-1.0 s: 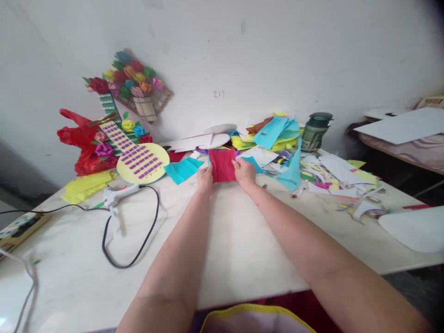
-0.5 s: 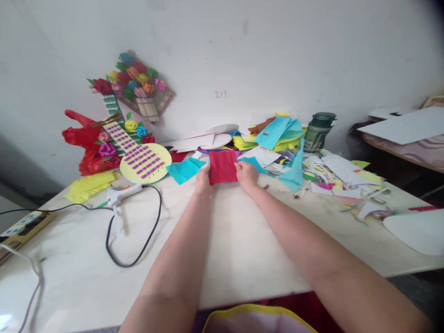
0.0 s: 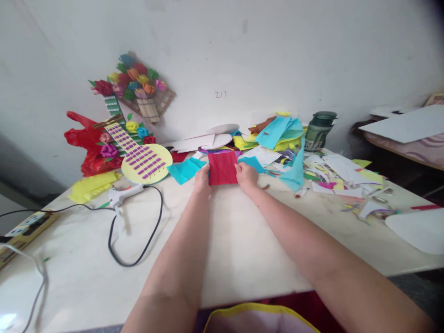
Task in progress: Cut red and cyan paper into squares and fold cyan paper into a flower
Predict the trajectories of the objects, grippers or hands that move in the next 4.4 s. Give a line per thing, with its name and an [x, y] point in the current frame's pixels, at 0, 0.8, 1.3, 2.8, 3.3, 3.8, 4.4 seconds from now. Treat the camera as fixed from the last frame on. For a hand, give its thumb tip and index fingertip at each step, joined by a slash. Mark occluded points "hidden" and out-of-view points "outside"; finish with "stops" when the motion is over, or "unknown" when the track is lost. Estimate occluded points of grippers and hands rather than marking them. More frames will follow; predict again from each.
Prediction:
red paper square: [223, 167] [227, 169] [226, 168] [238, 165] [238, 168] [239, 170] [235, 175]
long cyan paper strip: [253, 164] [253, 164] [253, 164] [224, 166] [223, 166] [224, 172] [220, 174]
small cyan paper sheet: [185, 170] [187, 163] [193, 164] [187, 167] stops
left hand: [210, 164]/[211, 164] [182, 164]/[185, 165] [186, 156]/[181, 154] [227, 179]/[227, 173] [223, 178]/[225, 173] [208, 177]/[207, 169] [209, 163]/[211, 166]
right hand: [237, 164]/[237, 168] [239, 166]/[239, 170] [238, 165]/[238, 169] [247, 155]/[246, 160] unknown

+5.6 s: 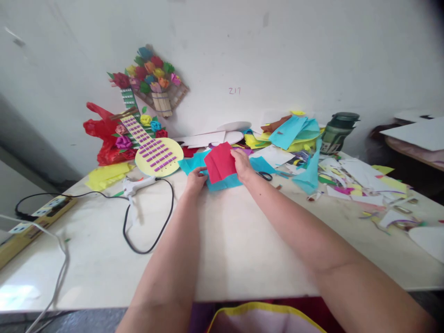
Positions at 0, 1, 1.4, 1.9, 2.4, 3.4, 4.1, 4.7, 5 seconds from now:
red paper square: [220, 163] [223, 173] [222, 172] [220, 175] [220, 177] [218, 178] [217, 177] [217, 178] [214, 179]
long cyan paper strip: [232, 179] [250, 167] [251, 167] [249, 167] [247, 168] [240, 172] stops
right hand: [232, 152]/[231, 158] [230, 163]/[230, 166] [231, 161]/[229, 163] [227, 165]/[227, 170] [226, 165]/[226, 170] [228, 169]/[226, 161] [229, 173]/[223, 171] [229, 173]/[224, 171] [210, 181]/[211, 172]

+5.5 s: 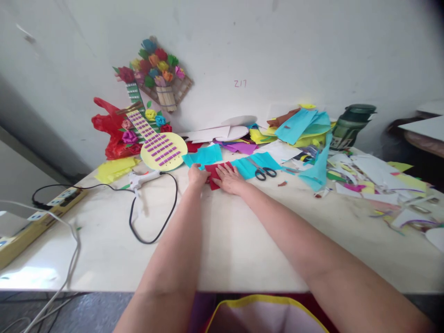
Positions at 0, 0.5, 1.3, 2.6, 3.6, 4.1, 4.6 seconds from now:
left hand: [209, 174]/[201, 166] [210, 175]/[205, 175] [212, 172]/[208, 173] [213, 174]/[210, 177] [210, 173]/[207, 175] [209, 169]/[208, 168] unknown

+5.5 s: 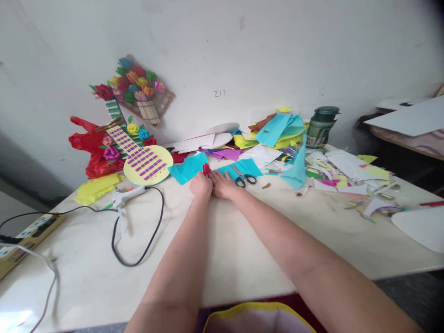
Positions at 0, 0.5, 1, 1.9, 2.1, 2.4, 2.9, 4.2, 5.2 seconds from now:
long cyan paper strip: [231, 170] [231, 170] [231, 170] [231, 170] [231, 170] [231, 170] [231, 170] [223, 173] [217, 169]
black-handled scissors: [242, 177] [242, 177] [242, 177] [242, 177] [242, 177] [242, 177] [242, 177] hidden [236, 164]
right hand: [210, 185]/[208, 174] [211, 185]/[212, 173] [210, 186]/[211, 174] [217, 183]/[213, 174] [217, 180]/[214, 171] [214, 180]/[210, 173] unknown

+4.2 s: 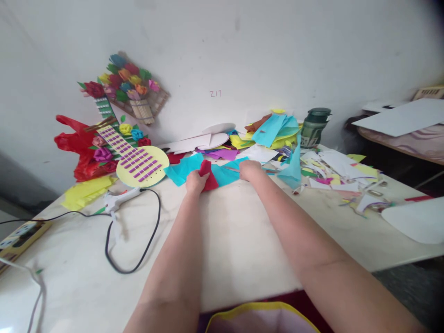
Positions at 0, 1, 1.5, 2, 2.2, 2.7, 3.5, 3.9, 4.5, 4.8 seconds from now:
red paper square: [208, 176] [206, 174] [205, 173] [205, 173] [205, 173] [205, 171] [200, 162] stops
long cyan paper strip: [225, 173] [221, 169] [217, 168] [215, 167] [215, 167] [216, 165] [214, 156] stops
black-handled scissors: hidden [236, 163] [224, 160] [220, 173] [221, 171] [227, 165] [236, 172] [225, 171] [221, 170] [220, 170]
left hand: [209, 173]/[203, 175] [206, 170]/[202, 173] [204, 169]/[201, 172] [205, 170]/[201, 172] [204, 169]/[201, 173] [205, 167]/[202, 171] [202, 158]/[199, 160] stops

